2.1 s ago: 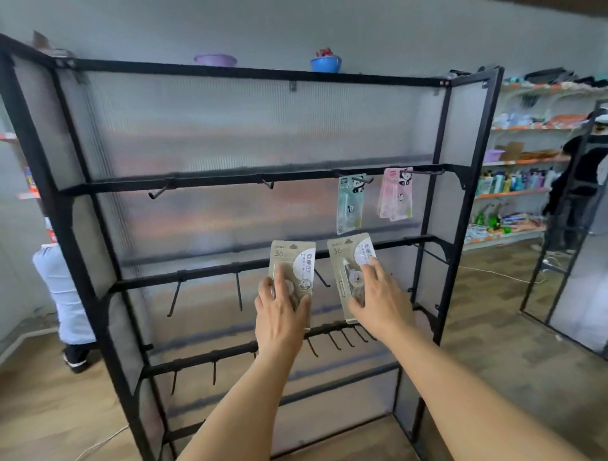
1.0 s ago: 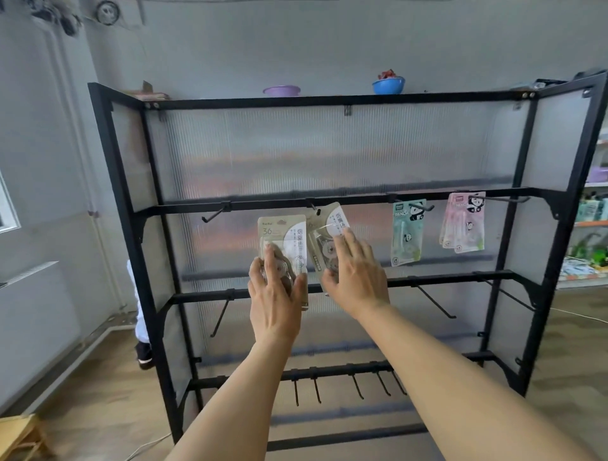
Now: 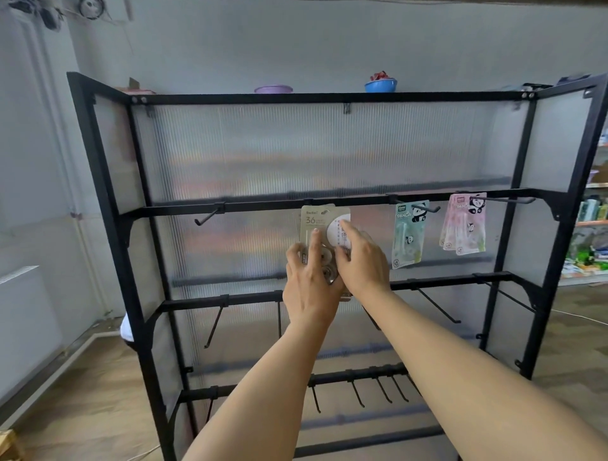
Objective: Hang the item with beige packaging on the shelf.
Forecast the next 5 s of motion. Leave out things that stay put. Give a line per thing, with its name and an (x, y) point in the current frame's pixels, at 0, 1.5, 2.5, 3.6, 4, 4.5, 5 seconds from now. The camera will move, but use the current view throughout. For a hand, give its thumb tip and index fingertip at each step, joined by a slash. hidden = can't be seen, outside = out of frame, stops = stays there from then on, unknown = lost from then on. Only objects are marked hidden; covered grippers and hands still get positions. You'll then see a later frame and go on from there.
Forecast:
beige correction tape pack: (325, 249) (304, 222) (316, 236) hidden hidden hidden hidden
left hand: (345, 266)/(315, 228) (320, 249)/(301, 219) outside/(136, 448) unknown
right hand: (338, 243)/(343, 216) (313, 233)/(320, 214) (212, 439)/(209, 386) unknown

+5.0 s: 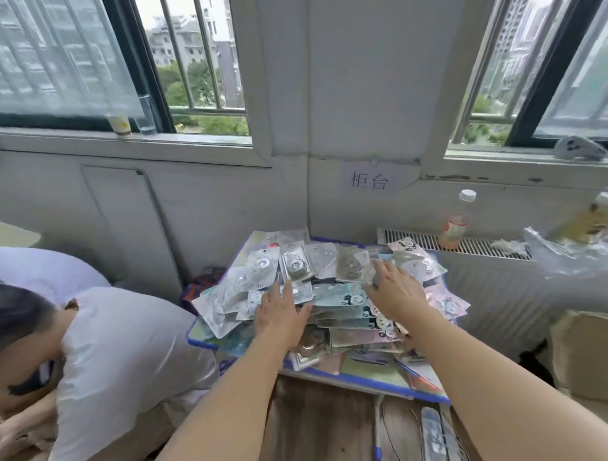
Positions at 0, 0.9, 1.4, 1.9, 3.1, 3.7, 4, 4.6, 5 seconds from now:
beige correction tape pack: (296, 263) (294, 249) (301, 251) (304, 247) (388, 260) outside hidden hidden hidden
beige correction tape pack: (353, 264) (353, 256) (352, 258) (359, 254) (448, 310) outside hidden hidden hidden
left hand: (307, 300)/(285, 277) (303, 259)/(289, 249) (310, 260)/(303, 245) (309, 255)/(307, 242) (394, 274)/(401, 258) outside unknown
right hand: (364, 281)/(372, 260) (343, 259)/(359, 259) (343, 262)/(360, 259) (354, 259)/(369, 252) (433, 307)/(466, 315) outside unknown

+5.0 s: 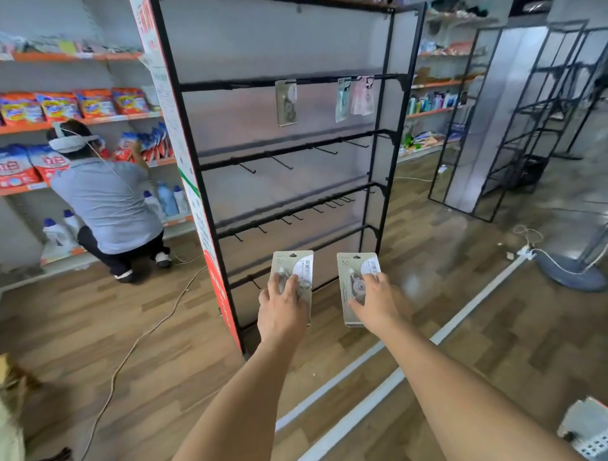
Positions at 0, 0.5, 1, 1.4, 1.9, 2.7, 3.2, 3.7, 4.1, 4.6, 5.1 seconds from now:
beige correction tape pack: (291, 286) (315, 209) (310, 155) (304, 122) (308, 115) (315, 97) (314, 99) (303, 98) (292, 99) stops
beige correction tape pack: (359, 287) (365, 204) (348, 140) (332, 106) (326, 97) (327, 93) hidden hidden hidden hidden hidden
left hand: (301, 290)/(295, 272) (322, 212)/(315, 200) (317, 159)/(309, 148) (312, 128)/(306, 116) (316, 121)/(307, 110) (324, 108)/(317, 95) (324, 112)/(317, 99) (311, 114)/(301, 95) (301, 112)/(291, 96) (295, 132)/(282, 120) (292, 190)/(273, 184)
right hand: (351, 293)/(364, 278) (359, 208)/(367, 197) (344, 146)/(350, 134) (329, 114)/(334, 99) (324, 106)/(327, 89) (327, 90)/(325, 81) (324, 95)/(318, 87) (308, 96)/(306, 86) (296, 99)/(295, 92) (300, 121)/(299, 106) (304, 176)/(294, 164)

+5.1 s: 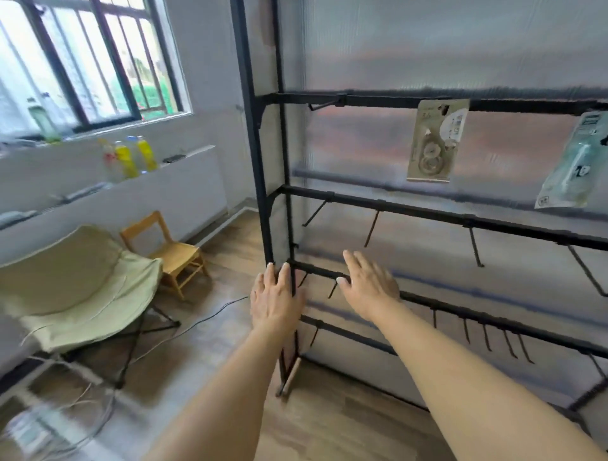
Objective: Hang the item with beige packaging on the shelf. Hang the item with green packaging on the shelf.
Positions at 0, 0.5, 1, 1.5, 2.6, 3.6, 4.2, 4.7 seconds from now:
left hand: (301, 282)/(284, 257) (69, 373)/(43, 351) outside outside outside outside outside outside
right hand: (339, 273)/(346, 244) (120, 346)/(131, 310) outside outside outside outside outside outside

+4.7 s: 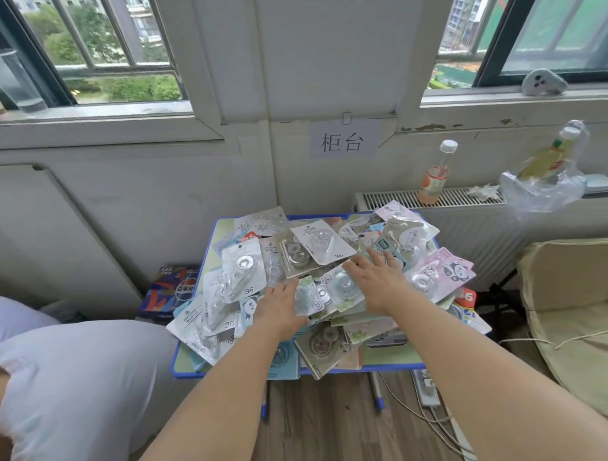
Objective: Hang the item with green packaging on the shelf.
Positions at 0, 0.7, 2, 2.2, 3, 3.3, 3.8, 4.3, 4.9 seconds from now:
green panda correction tape pack: (296, 300) (310, 261) (316, 264) (317, 261) (388, 253) (460, 308) outside hidden hidden
green panda correction tape pack: (361, 275) (388, 253) (382, 265) (384, 258) (464, 288) (560, 385) outside hidden hidden
left hand: (308, 315)/(296, 273) (323, 280)/(324, 232) (337, 280)/(319, 256) (336, 278)/(320, 254) (398, 286)/(398, 251) (465, 347)/(475, 306) outside unknown
right hand: (370, 287)/(345, 257) (393, 275)/(367, 242) (356, 275)/(366, 254) (370, 278)/(368, 252) (442, 313)/(457, 269) (534, 410)/(550, 364) outside unknown

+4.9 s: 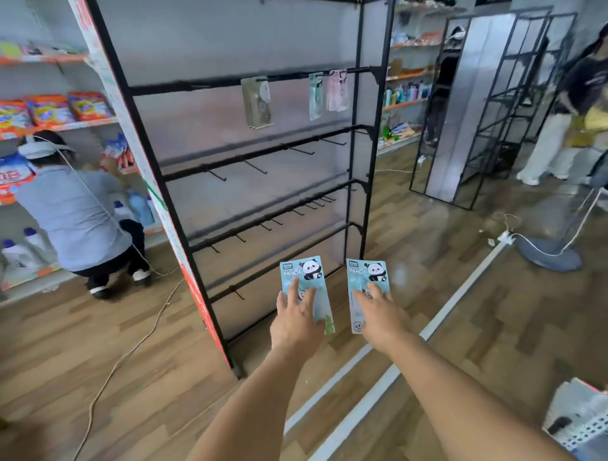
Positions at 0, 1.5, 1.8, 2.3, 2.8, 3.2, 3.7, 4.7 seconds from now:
green panda correction tape pack: (306, 295) (331, 124) (324, 110) (325, 100) (334, 95) (337, 90) (334, 93) (307, 93)
green panda correction tape pack: (369, 295) (362, 107) (350, 91) (340, 94) (340, 89) hidden hidden hidden
left hand: (323, 314)/(313, 282) (344, 133)/(333, 118) (337, 119)/(325, 104) (338, 111)/(326, 96) (345, 113)/(338, 95) (351, 103)/(341, 88) (351, 104)/(335, 94) (318, 109)/(308, 91)
right hand: (368, 320)/(355, 285) (370, 122)/(358, 95) (358, 108)/(347, 80) (347, 107)/(339, 83) (345, 93)/(343, 78) (344, 94)/(338, 79) (344, 89)/(338, 80) (312, 97)/(311, 83)

